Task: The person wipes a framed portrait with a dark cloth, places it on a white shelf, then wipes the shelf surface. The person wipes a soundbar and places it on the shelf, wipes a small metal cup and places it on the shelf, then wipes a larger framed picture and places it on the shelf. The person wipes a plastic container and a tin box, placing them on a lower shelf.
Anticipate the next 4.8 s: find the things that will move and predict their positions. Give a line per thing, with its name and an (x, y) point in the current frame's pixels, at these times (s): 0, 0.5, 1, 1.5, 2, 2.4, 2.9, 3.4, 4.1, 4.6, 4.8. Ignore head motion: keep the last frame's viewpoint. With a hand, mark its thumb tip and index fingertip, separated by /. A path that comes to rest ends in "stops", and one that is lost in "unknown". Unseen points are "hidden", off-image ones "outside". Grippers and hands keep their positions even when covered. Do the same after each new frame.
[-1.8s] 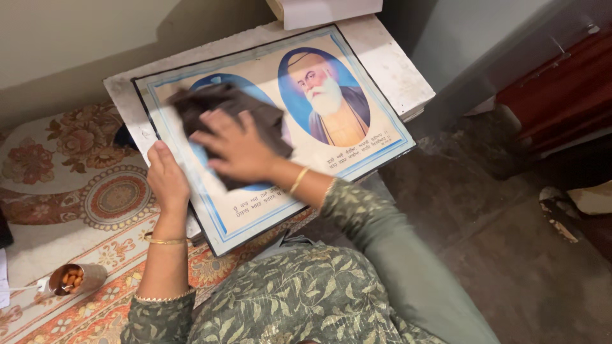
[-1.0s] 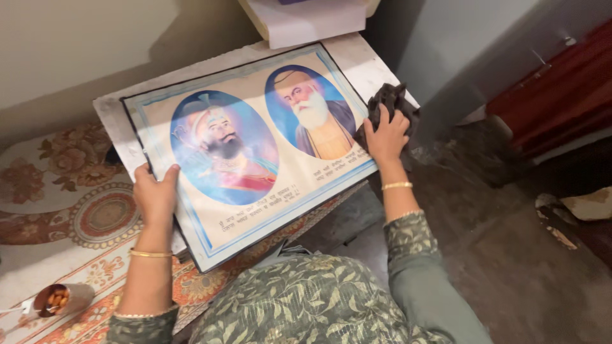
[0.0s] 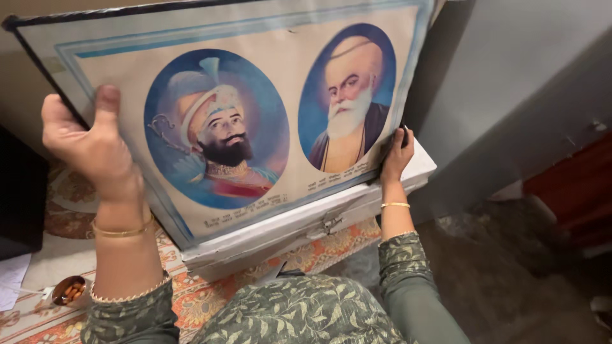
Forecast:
framed double portrait: (273, 124) (275, 118) (270, 108) (265, 115) (270, 114) (262, 116) (263, 116) (258, 125) (266, 113) (271, 116) (273, 119)
dark brown cloth: (404, 139) (479, 37) (206, 38) (430, 3) (258, 37) (392, 2) (436, 9) outside outside outside outside
left hand: (111, 81)/(96, 95) (119, 85)/(106, 105) (103, 93)/(81, 89) (115, 85)/(95, 110) (114, 86)/(94, 95) (115, 87)/(92, 99) (139, 82)/(95, 93) (143, 72)/(112, 93) (143, 81)/(122, 89) (152, 83)/(129, 90) (146, 86)/(121, 91)
right hand: (401, 130)/(395, 134) (470, 74)/(487, 65) (39, 36)/outside outside (133, 3)/(168, 8) outside outside unknown

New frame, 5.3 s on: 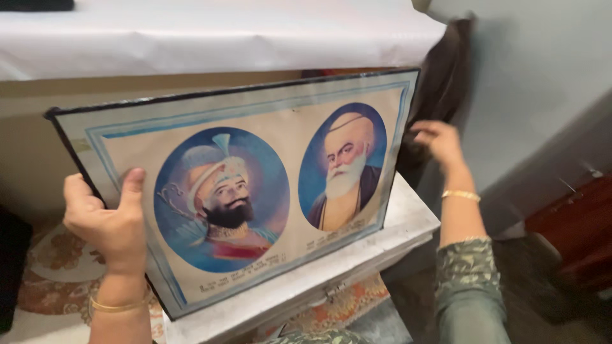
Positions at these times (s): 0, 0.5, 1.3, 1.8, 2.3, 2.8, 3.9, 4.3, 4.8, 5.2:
framed double portrait: (273, 191) (270, 191) outside outside outside outside hidden hidden hidden hidden
dark brown cloth: (442, 91) (409, 195) stops
yellow and red tin box: (355, 60) (355, 60) (355, 60) (355, 60) (355, 60) (355, 60) (355, 60) (355, 60) (363, 69) (361, 102)
purple plastic container with pink contents: hidden hidden (339, 75) (339, 75) (339, 75) (339, 75) (339, 75) (335, 100) (336, 106) (337, 146)
purple plastic container with small trinkets: hidden hidden (339, 98) (339, 98) (339, 98) (339, 98) (339, 98) (332, 119) (330, 128) (328, 171)
left hand: (141, 175)/(112, 189) (197, 263)/(131, 256) outside outside outside outside (241, 68)/(229, 34) (316, 94)/(294, 88) (313, 76)/(292, 83) (312, 121)/(292, 125)
right hand: (420, 138)/(416, 129) (373, 215)/(379, 201) outside outside (334, 6)/outside outside (362, 64)/(373, 41) (349, 133)/(367, 116) (346, 132)/(364, 109) (354, 165)/(375, 149)

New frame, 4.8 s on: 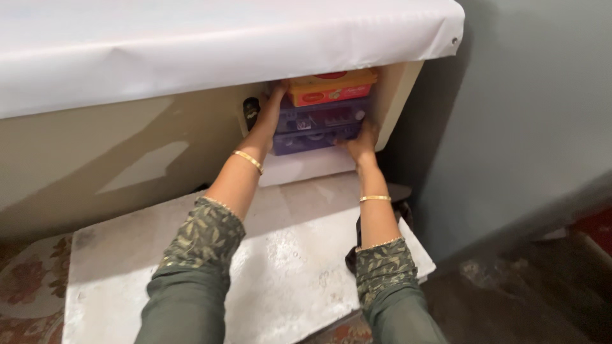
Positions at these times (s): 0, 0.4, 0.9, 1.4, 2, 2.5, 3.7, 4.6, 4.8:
dark brown cloth: (373, 234) (373, 234) (373, 234) (373, 234) (379, 268) outside (446, 272) (319, 148) (336, 128)
yellow and red tin box: (331, 88) (305, 161) (137, 272) (120, 280) stops
purple plastic container with pink contents: (320, 115) (308, 185) (145, 312) (142, 329) stops
purple plastic container with small trinkets: (316, 140) (301, 211) (154, 336) stops
left hand: (284, 85)/(268, 89) (259, 165)/(252, 154) (67, 306)/(87, 274) outside outside/(294, 312) (347, 309)/(339, 277) (357, 151)/(349, 132) (284, 161)/(273, 149) (282, 166)/(272, 150)
right hand: (334, 145)/(358, 114) (332, 200)/(359, 178) (218, 307)/(238, 277) (308, 251)/(327, 225) (373, 244)/(373, 236) (373, 309)/(385, 287) (409, 265)/(394, 239) (280, 153)/(276, 137) (304, 128)/(305, 112)

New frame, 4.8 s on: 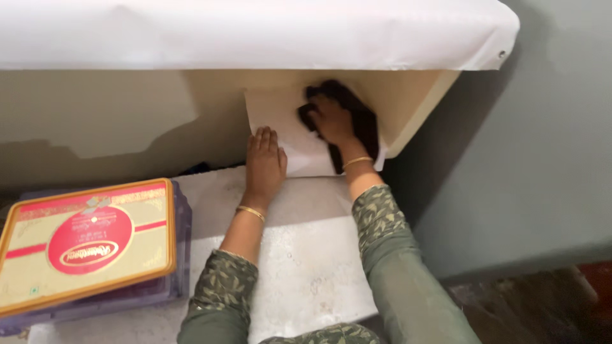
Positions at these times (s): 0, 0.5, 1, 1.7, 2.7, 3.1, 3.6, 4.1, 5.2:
dark brown cloth: (344, 119) (289, 111) (357, 115) (351, 118) (359, 137) (325, 147) (355, 144) (320, 190) (296, 317)
yellow and red tin box: (88, 244) (88, 244) (88, 244) (88, 244) (88, 244) (88, 244) (88, 244) (88, 244) (223, 231)
left hand: (282, 149)/(274, 132) (283, 151)/(276, 135) (283, 151)/(275, 132) (281, 151)/(274, 133) (282, 149)/(275, 133) (285, 151)/(276, 133) (283, 148)/(276, 131) (287, 151)/(276, 128) (176, 293)/(147, 256)
right hand: (310, 115)/(314, 98) (261, 121)/(259, 100) (334, 105)/(342, 91) (320, 110)/(331, 93) (339, 134)/(351, 120) (306, 146)/(317, 136) (335, 140)/(350, 128) (304, 201)/(306, 181) (313, 250)/(310, 208)

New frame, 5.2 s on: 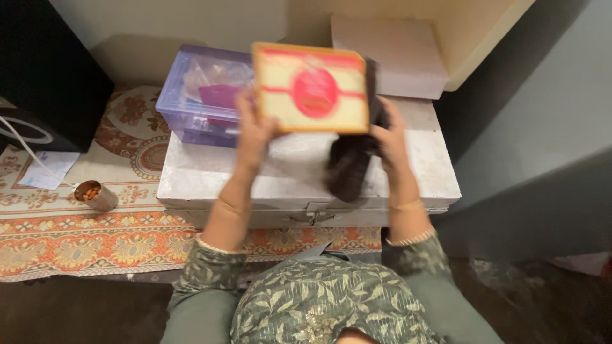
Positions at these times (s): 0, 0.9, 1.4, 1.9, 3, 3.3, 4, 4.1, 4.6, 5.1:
dark brown cloth: (356, 148) (343, 110) (212, 115) (261, 89) (331, 97) (317, 123) (316, 133) (333, 133) (314, 137) (340, 122)
yellow and red tin box: (312, 88) (361, 156) stops
purple plastic container with pink contents: (210, 88) (223, 88) (251, 103) (229, 113) (279, 109) (318, 107) (374, 162) (366, 168) (361, 161) (331, 141)
left hand: (272, 123)/(257, 95) (167, 90)/(169, 89) (205, 140)/(188, 118) (211, 139)/(220, 136) (251, 160)/(273, 141) (275, 161)/(279, 136) (320, 198)/(310, 147) (321, 198)/(313, 154) (310, 192)/(306, 158) (303, 180)/(290, 134)
right hand: (369, 131)/(374, 99) (357, 116)/(358, 88) (206, 130)/(196, 95) (245, 98)/(243, 65) (341, 115)/(354, 101) (317, 150)/(323, 123) (306, 145)/(306, 105) (319, 118)/(325, 91) (315, 120)/(337, 83) (336, 134)/(362, 87)

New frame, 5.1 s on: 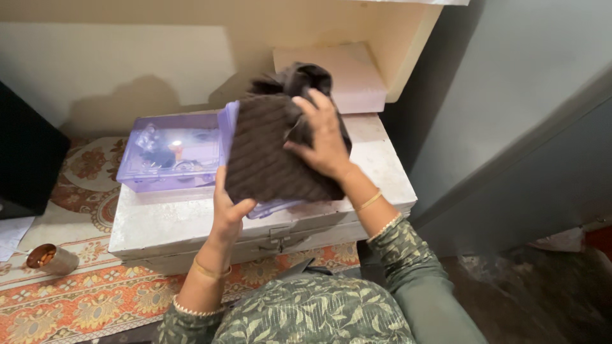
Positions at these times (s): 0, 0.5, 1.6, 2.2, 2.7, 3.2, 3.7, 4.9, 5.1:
dark brown cloth: (282, 139) (294, 137) (354, 137) (320, 146) (321, 148) (319, 144) (306, 135) (183, 140) (200, 128)
purple plastic container with pink contents: (273, 158) (256, 153) (286, 97) (339, 69) (346, 63) (342, 53) stops
purple plastic container with small trinkets: (172, 151) (172, 151) (172, 151) (172, 151) (172, 151) (172, 151) (172, 151) (193, 174) (191, 176)
left hand: (257, 200)/(238, 158) (248, 191)/(233, 162) (251, 107)/(260, 107) (318, 64)/(299, 62) (331, 85)/(348, 69) (337, 94)/(345, 68) (182, 167)/(166, 144) (212, 230)/(186, 205) (220, 235)/(188, 205)
right hand: (282, 150)/(295, 103) (303, 152)/(308, 128) (362, 149)/(370, 133) (333, 170)/(327, 149) (326, 173)/(329, 150) (336, 163)/(329, 143) (332, 135)/(324, 123) (185, 166)/(177, 146) (193, 146)/(196, 129)

